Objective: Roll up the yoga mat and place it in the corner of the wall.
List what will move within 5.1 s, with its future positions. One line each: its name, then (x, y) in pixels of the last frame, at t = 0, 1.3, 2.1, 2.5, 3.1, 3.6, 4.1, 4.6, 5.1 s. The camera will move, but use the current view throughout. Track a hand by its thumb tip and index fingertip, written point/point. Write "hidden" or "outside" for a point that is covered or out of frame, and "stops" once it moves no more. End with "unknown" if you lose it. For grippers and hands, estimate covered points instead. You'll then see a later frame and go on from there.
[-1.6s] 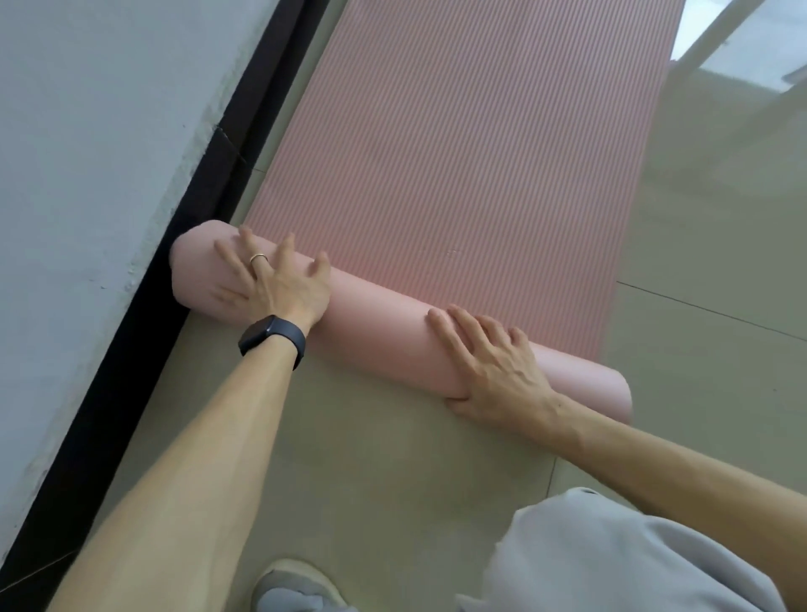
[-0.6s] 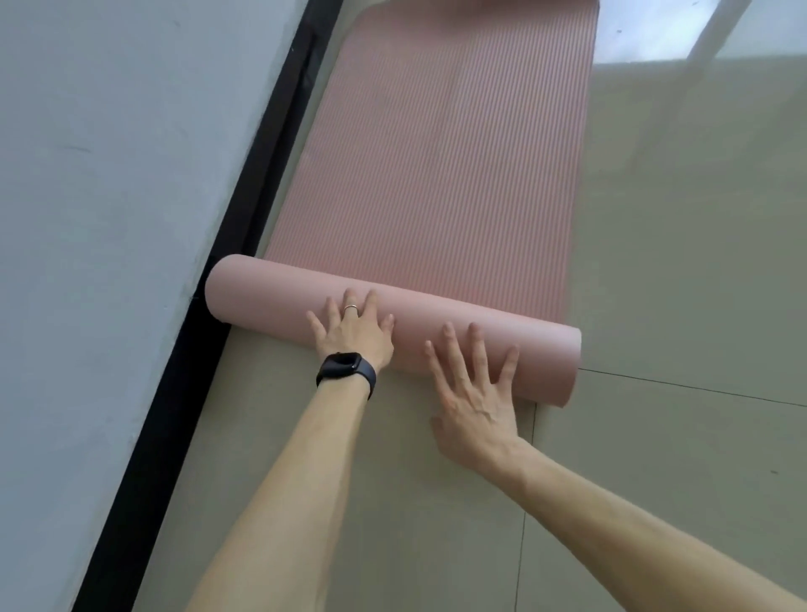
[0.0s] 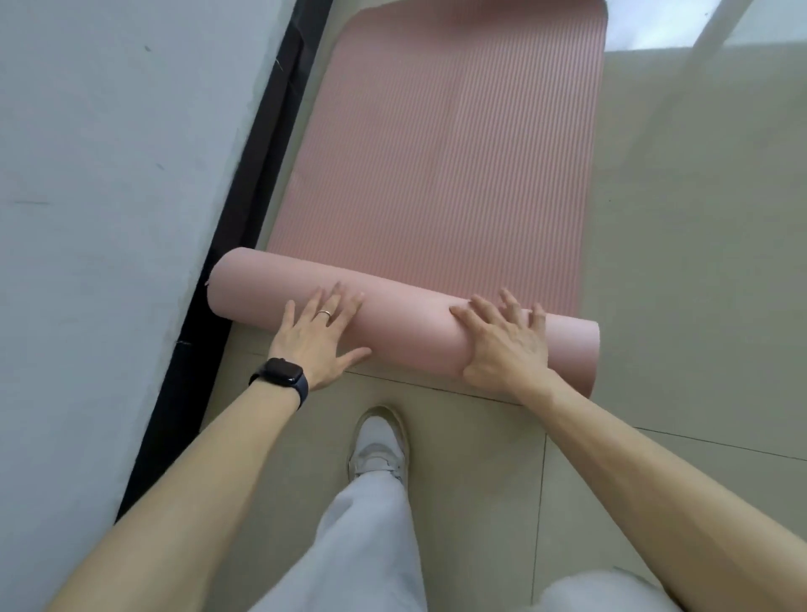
pink yoga mat: (416, 259) (412, 138) (434, 85) (446, 44) (458, 15) (467, 14) (461, 13) (442, 46) (412, 112)
left hand: (371, 340)/(360, 285) (408, 164)/(398, 159) (427, 75)/(413, 82) (441, 36)/(431, 37) outside outside (436, 8)/outside (412, 91)/(423, 12) (367, 84)/(334, 137)
right hand: (474, 369)/(455, 305) (455, 183)/(485, 160) (477, 113)/(507, 82) (491, 4)/outside outside outside (480, 42)/outside (467, 25)/(496, 9) (423, 108)/(460, 79)

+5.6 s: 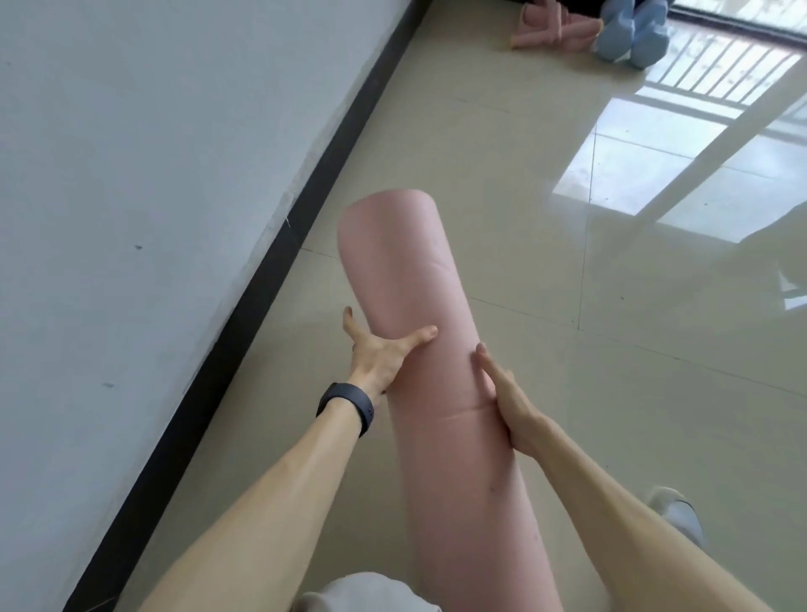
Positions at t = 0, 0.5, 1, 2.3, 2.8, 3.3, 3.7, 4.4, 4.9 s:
pink yoga mat: (448, 410) (471, 131) (462, 126) hidden hidden hidden outside outside outside
left hand: (439, 325)/(350, 306) outside unknown
right hand: (468, 349)/(469, 379) (539, 79)/(576, 32) outside unknown

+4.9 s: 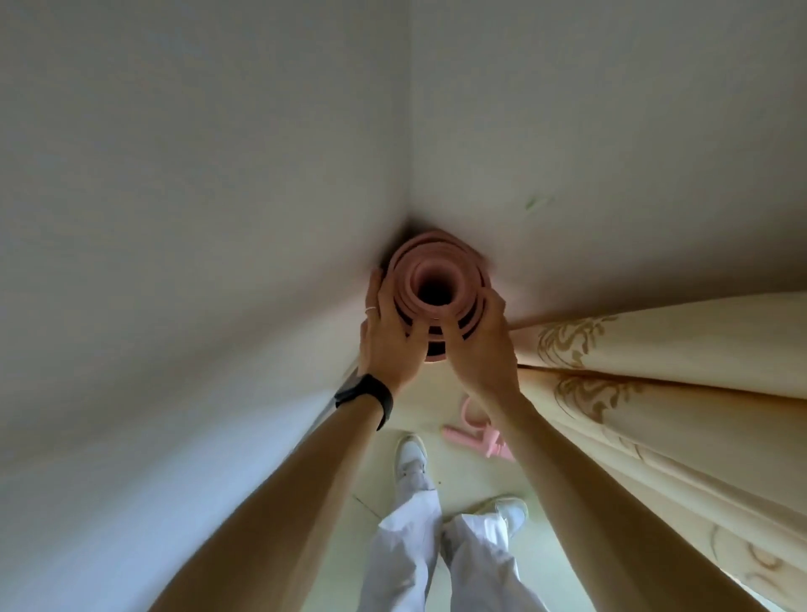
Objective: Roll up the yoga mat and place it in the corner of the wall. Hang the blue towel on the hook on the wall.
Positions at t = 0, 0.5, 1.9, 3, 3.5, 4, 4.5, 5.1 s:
pink yoga mat: (436, 293) (445, 302) (434, 274) stops
left hand: (428, 316)/(392, 270) (416, 309)/(422, 273) unknown
right hand: (442, 301)/(472, 283) (443, 323)/(478, 297) unknown

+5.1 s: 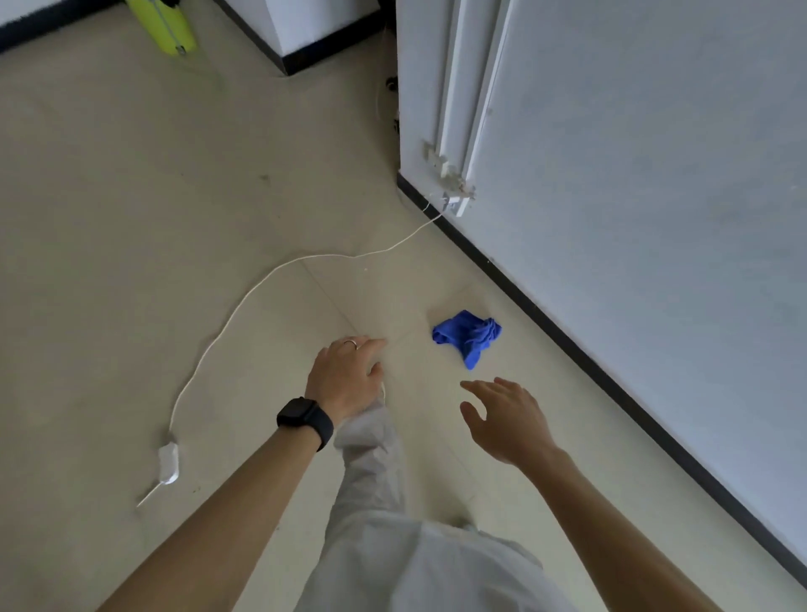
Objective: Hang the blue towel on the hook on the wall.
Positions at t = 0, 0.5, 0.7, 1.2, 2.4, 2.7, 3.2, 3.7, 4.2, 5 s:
blue towel: (467, 336) (467, 336) (467, 336) (467, 336) (464, 242) (523, 210) (609, 283) (656, 539) outside outside
left hand: (374, 363)/(382, 341) (363, 310)/(371, 305) (375, 322)/(381, 317) (395, 342)/(400, 331) (437, 215)/(447, 210) (529, 144)/(527, 142) (778, 142)/(794, 143) unknown
right hand: (464, 401)/(462, 380) (448, 318)/(452, 317) (443, 330)/(447, 329) (440, 348)/(449, 338) (473, 222)/(474, 218) (579, 161)/(572, 179) (694, 310)/(760, 333) outside outside outside

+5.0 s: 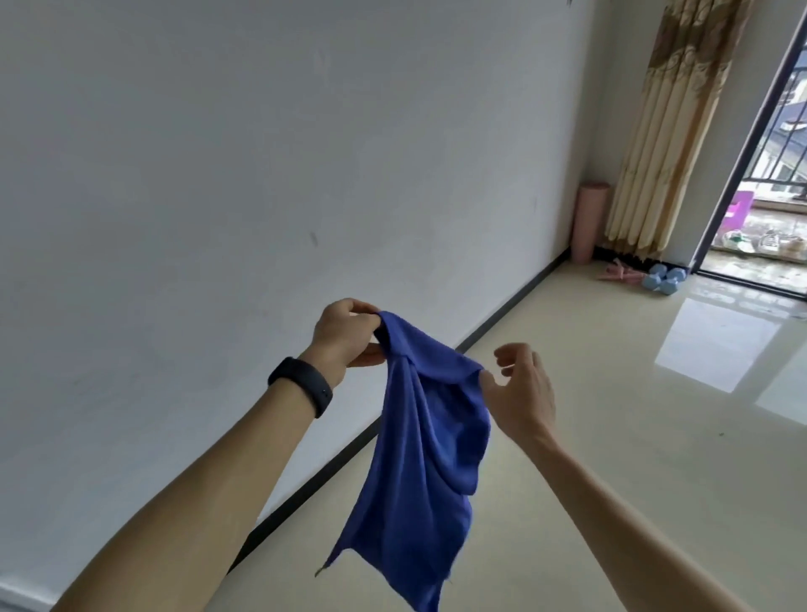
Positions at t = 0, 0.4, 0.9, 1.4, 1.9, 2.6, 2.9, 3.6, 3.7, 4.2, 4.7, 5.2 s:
blue towel: (422, 454) (457, 441) (519, 344) (644, 296) (694, 223) (697, 155) (682, 145) (617, 113) (607, 110) (585, 93) (579, 80) (581, 57)
left hand: (374, 323)/(380, 318) (458, 312)/(463, 301) (449, 291)/(444, 283) (530, 257)/(529, 246) (615, 178)/(616, 174) (632, 134)/(631, 134) (629, 130)/(627, 130) (584, 102)/(579, 102) (581, 97)/(577, 97) (581, 71)/(577, 72) (569, 52)/(566, 55) (572, 28)/(571, 31)
right hand: (483, 371)/(492, 357) (453, 384)/(475, 386) (606, 308)/(596, 314) (673, 236)/(663, 238) (734, 174)/(725, 175) (724, 122)/(718, 124) (703, 117)/(695, 119) (615, 94)/(612, 95) (606, 91)/(604, 92) (580, 66)/(579, 65) (577, 59)/(576, 60) (578, 27)/(577, 24)

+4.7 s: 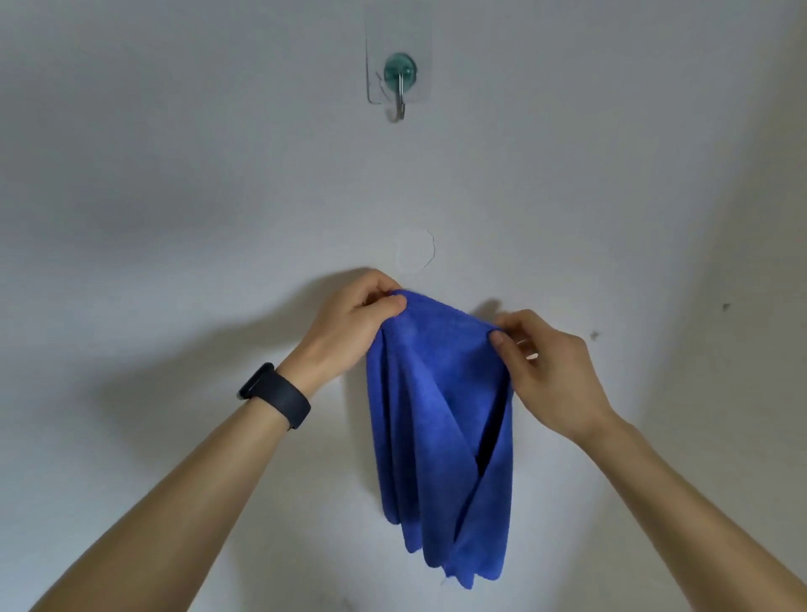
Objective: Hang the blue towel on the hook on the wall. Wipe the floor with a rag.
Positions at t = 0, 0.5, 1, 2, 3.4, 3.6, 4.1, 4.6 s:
blue towel: (441, 429) (427, 348) (387, 301) (407, 354) hidden hidden hidden hidden
left hand: (407, 298)/(406, 305) (401, 210)/(395, 222) (372, 127)/(360, 151) outside unknown
right hand: (498, 334)/(492, 336) (476, 213)/(474, 198) (437, 135)/(416, 135) outside unknown

